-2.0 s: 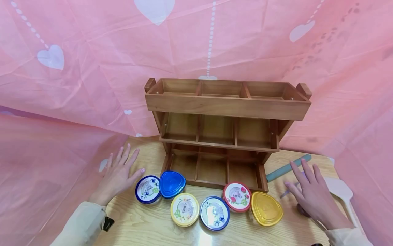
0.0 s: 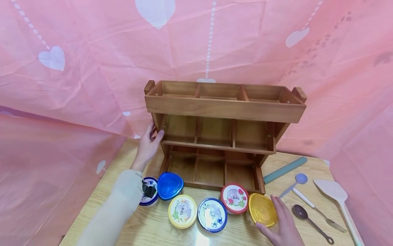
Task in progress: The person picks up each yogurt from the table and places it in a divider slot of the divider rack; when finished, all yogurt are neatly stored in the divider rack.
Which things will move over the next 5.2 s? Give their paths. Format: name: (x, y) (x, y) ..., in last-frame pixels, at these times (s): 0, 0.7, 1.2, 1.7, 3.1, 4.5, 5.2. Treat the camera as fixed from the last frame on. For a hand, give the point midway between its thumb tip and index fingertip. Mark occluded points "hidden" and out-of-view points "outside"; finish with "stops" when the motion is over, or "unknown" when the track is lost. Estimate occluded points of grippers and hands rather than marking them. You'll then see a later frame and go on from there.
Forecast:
yogurt cup with triangular yellow lid: (262, 210) (263, 211) (264, 211) (280, 197) (245, 166) stops
right hand: (270, 209) (269, 212) (270, 212) (288, 199) (251, 165) (262, 181) (250, 200)

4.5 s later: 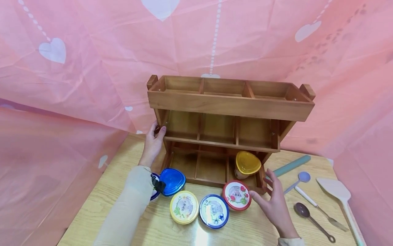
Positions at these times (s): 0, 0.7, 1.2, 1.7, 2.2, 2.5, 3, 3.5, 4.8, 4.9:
yogurt cup with round red-rimmed lid: (236, 195) (236, 195) (237, 195) (237, 195) (242, 197) (240, 190) (224, 172) (217, 165) (212, 164) (212, 164)
right hand: (265, 179) (252, 198) (248, 196) (247, 196) (251, 198) (249, 191) (234, 174) (226, 166) (222, 164) (222, 164)

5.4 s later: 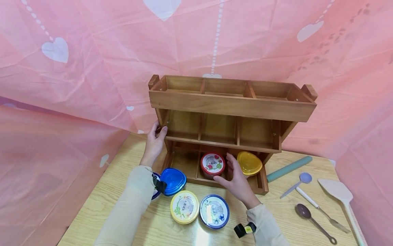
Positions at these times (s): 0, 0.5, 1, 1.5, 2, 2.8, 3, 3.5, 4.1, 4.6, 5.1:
yogurt cup with round blue-rimmed lid: (214, 211) (214, 211) (214, 211) (215, 211) (219, 209) (226, 205) (226, 197) (212, 172) (195, 160) (187, 156) (183, 154)
right hand: (227, 165) (231, 182) (229, 203) (223, 211) unknown

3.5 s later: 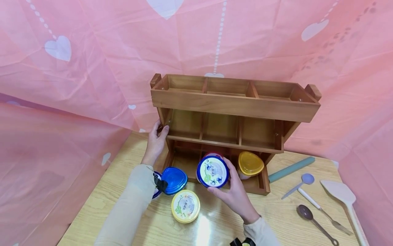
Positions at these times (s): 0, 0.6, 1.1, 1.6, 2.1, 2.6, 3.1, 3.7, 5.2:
yogurt cup with round blue-rimmed lid: (213, 172) (197, 159) (188, 155) (184, 153) (183, 155) stops
right hand: (222, 172) (205, 160) (196, 155) (192, 152) (191, 153) (191, 154) (192, 153) (197, 169) (191, 205)

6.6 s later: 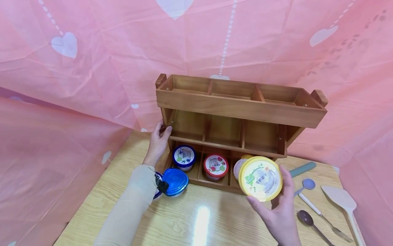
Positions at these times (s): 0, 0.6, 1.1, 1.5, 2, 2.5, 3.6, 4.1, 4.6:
yogurt cup with round yellow-rimmed lid: (260, 179) (276, 148) (271, 139) (269, 135) (268, 134) (267, 138) stops
right hand: (270, 182) (285, 152) (280, 140) (276, 135) (276, 132) (284, 139) (209, 187) (192, 184) (183, 182)

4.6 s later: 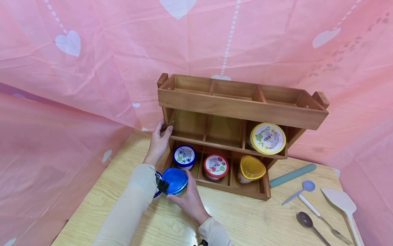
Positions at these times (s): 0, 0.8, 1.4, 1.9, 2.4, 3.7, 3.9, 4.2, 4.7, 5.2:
yogurt cup with triangular blue lid: (174, 182) (174, 181) (183, 184) (207, 171) (227, 146) (229, 128) (229, 128) (228, 129) stops
right hand: (183, 181) (181, 181) (190, 184) (216, 174) (237, 151) (236, 127) (236, 127) (236, 129) (240, 134) (238, 162)

